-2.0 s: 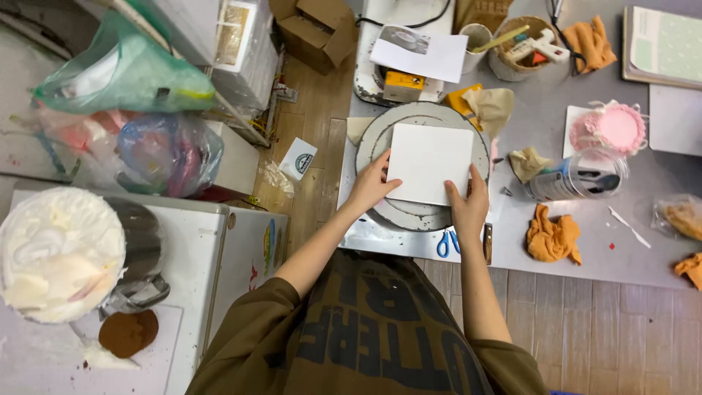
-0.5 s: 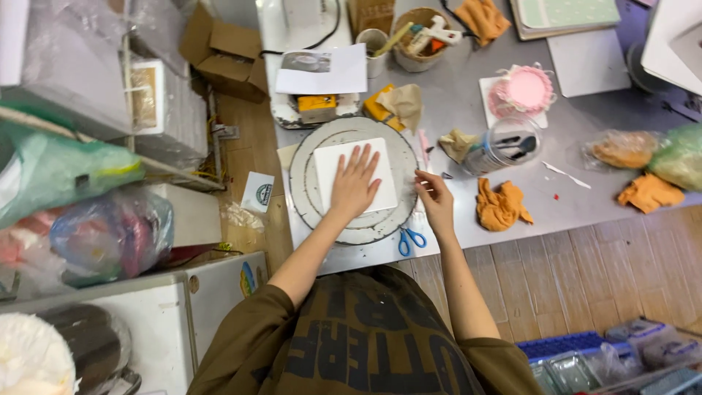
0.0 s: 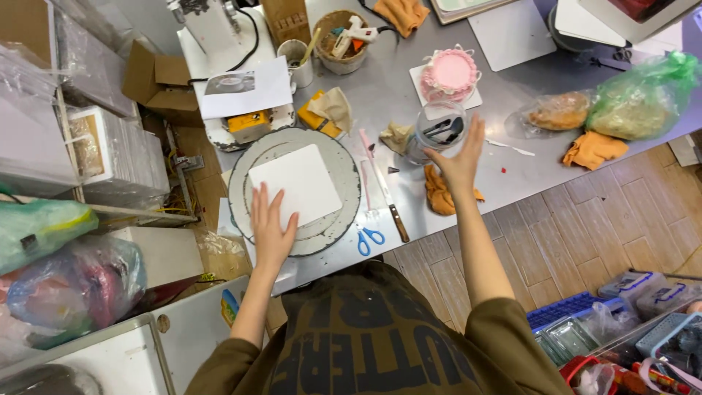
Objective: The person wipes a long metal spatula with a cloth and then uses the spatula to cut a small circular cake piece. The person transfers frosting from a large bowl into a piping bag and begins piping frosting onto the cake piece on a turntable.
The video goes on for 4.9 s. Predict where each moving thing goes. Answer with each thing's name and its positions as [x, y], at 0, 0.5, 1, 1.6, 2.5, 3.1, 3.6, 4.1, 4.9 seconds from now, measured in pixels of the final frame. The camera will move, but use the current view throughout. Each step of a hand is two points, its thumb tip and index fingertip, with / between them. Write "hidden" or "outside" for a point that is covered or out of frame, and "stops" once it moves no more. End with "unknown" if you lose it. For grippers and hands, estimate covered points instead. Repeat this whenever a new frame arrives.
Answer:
clear plastic jar of utensils: [435, 134] [485, 139] [576, 222] outside outside outside hidden hidden hidden
metal piping tip with pink frosting: [371, 147] [371, 147] hidden hidden hidden hidden hidden [379, 147] [395, 126]
left hand: [296, 214]/[282, 192] [315, 240]/[303, 224] [470, 245]/[481, 232] [626, 315]/[643, 313] outside [693, 319]/outside [401, 323]/[397, 312] [328, 307]/[324, 297] [333, 203]/[332, 194]
right hand: [425, 153]/[477, 117] [479, 154]/[505, 145] [559, 248]/[589, 253] outside outside [600, 283]/[619, 269] [434, 241]/[436, 223] [373, 152]/[379, 144] [394, 122]/[394, 127]

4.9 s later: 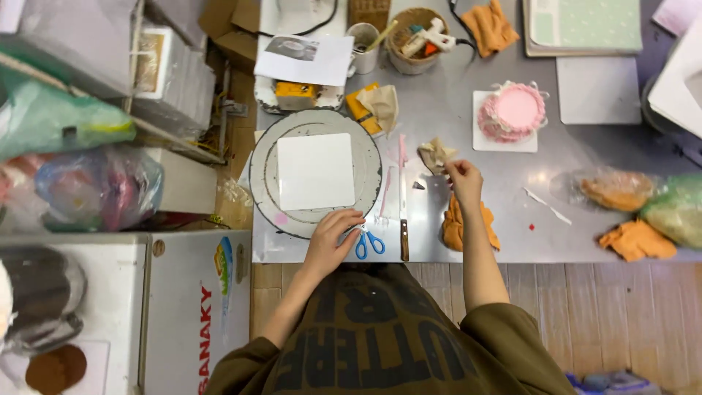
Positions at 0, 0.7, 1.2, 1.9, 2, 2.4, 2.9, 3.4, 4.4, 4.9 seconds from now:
metal piping tip with pink frosting: [448, 166] [513, 240] [590, 327] outside outside hidden hidden hidden hidden hidden
small metal piping tip: [418, 184] [436, 187] [571, 325] outside outside hidden hidden hidden hidden hidden
crumpled orange cloth: [465, 227] [465, 227] [465, 227] [465, 227] [465, 227] [465, 227] [465, 227] [465, 227] [590, 250] [569, 240]
left hand: [357, 232]/[360, 223] [391, 242]/[396, 235] [433, 283]/[442, 279] outside outside outside outside [398, 334]/[408, 329] [544, 269]/[553, 217] [487, 248]/[482, 238]
right hand: [448, 163]/[447, 167] [432, 196]/[437, 189] [565, 329]/[582, 335] outside outside outside outside [522, 382]/[525, 379] [583, 247]/[597, 247] [536, 217]/[545, 200]

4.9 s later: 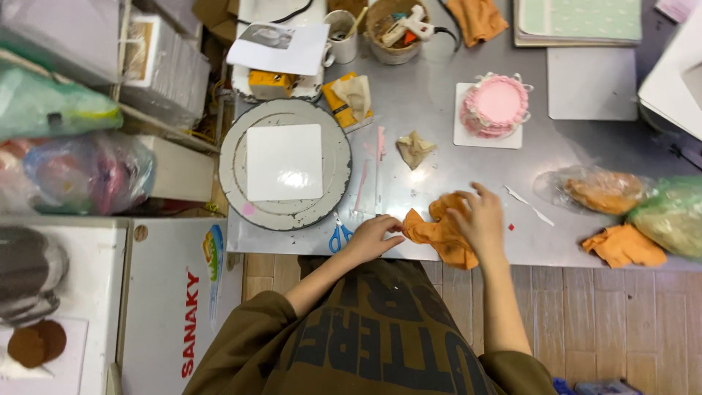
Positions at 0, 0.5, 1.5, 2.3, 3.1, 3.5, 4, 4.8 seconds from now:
long metal spatula with wooden handle: [380, 181] [380, 181] [380, 181] [380, 181] [380, 181] [380, 181] [380, 181] [411, 173]
beige paper tissue: [353, 94] [359, 69] [310, 156] [388, 181] [393, 197] [406, 202] [370, 235] [321, 195]
clear plastic film with pink smears: [362, 187] [362, 187] [360, 175] [393, 223] [432, 245] [424, 242] [464, 218] hidden
left hand: [402, 240]/[400, 231] [352, 236]/[351, 227] [315, 178]/[307, 163] [387, 199]/[398, 192] [397, 196]/[394, 179] [396, 192]/[396, 172] [367, 227]/[371, 224] [303, 197]/[311, 184]
right hand: [451, 209]/[460, 192] [357, 72]/[366, 68] [375, 177]/[379, 174] [430, 186]/[424, 196] [439, 205]/[443, 220] [416, 207]/[424, 210] [489, 187]/[488, 190] [418, 224]/[418, 213]

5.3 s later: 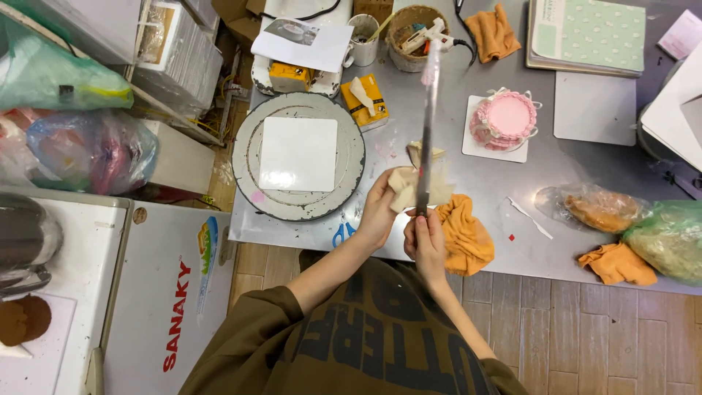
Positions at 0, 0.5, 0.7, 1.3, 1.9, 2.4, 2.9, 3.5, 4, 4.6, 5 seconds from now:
long metal spatula with wooden handle: [427, 148] [389, 128] [358, 130] [374, 182] [395, 126] [371, 172] [469, 212] [459, 219] stops
beige paper tissue: [417, 189] [404, 190] [383, 166] [298, 81] [388, 146] [352, 97] [371, 160] [363, 149] [362, 136] [392, 147] [396, 140]
left hand: [396, 180]/[408, 172] [396, 196]/[398, 197] [374, 172]/[377, 172] [292, 92]/[305, 94] [374, 158]/[378, 152] [350, 121]/[324, 117] [366, 178]/[357, 174] [379, 179]/[360, 161] [382, 162]/[363, 147] [382, 164]/[390, 156] [387, 157]/[388, 150]
right hand: [421, 218]/[410, 214] [395, 210]/[387, 220] [385, 212]/[383, 225] [414, 239]/[413, 251] [397, 200]/[392, 215] [387, 223]/[388, 232] [481, 255]/[491, 252] [400, 205]/[404, 191] [424, 233]/[428, 218] [423, 238]/[426, 221] [418, 243]/[422, 227]

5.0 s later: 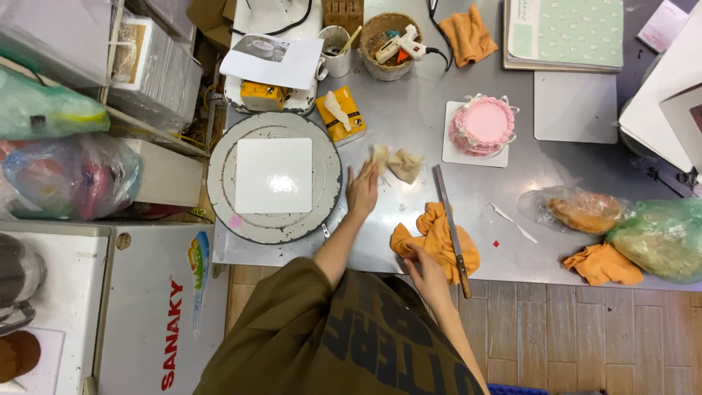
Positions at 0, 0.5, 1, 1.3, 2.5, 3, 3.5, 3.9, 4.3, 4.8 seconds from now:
beige paper tissue: [381, 157] [413, 157] [377, 160] [359, 155] [401, 160] stops
crumpled beige tissue wad: [406, 166] [416, 164] [381, 166] [362, 161] [425, 175] stops
green plastic bag of food: [657, 239] [657, 239] [657, 239] [657, 239] [657, 239] outside outside outside outside outside
bread in clear plastic bag: [581, 210] [581, 210] [581, 210] [581, 210] [581, 210] [593, 218] [495, 335] outside outside outside
left hand: [374, 172]/[376, 164] [405, 176]/[405, 166] [377, 185]/[373, 166] [371, 181]/[358, 160] [519, 223]/[537, 208] [565, 228]/[583, 204] [463, 366]/[478, 320] outside outside outside
right hand: [407, 261]/[410, 244] [409, 260]/[412, 244] [404, 272]/[408, 256] [394, 298]/[400, 283] [662, 242]/outside outside outside outside outside outside

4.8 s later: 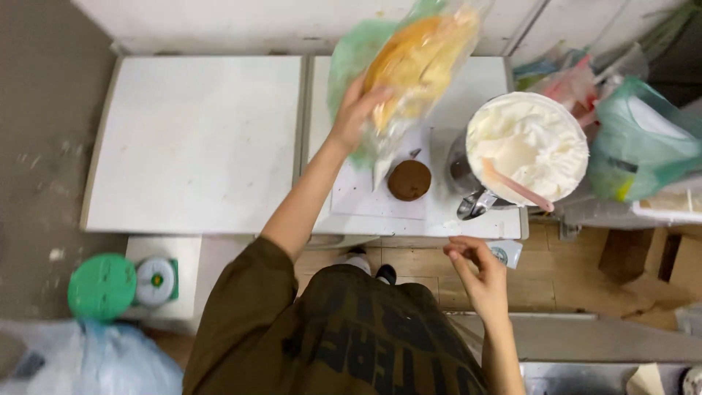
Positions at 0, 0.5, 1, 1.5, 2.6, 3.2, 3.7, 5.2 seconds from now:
green plastic bag of food: [367, 82] [473, 64] [481, 45] hidden hidden hidden hidden hidden
bread in clear plastic bag: [419, 66] [461, 52] [439, 54] hidden hidden hidden hidden hidden
left hand: [386, 91]/[389, 65] [445, 52]/[447, 48] [451, 56]/[437, 33] [602, 378]/[653, 367] outside outside outside outside
right hand: [453, 253]/[455, 239] [449, 249]/[457, 236] [457, 261]/[467, 253] outside outside outside outside outside

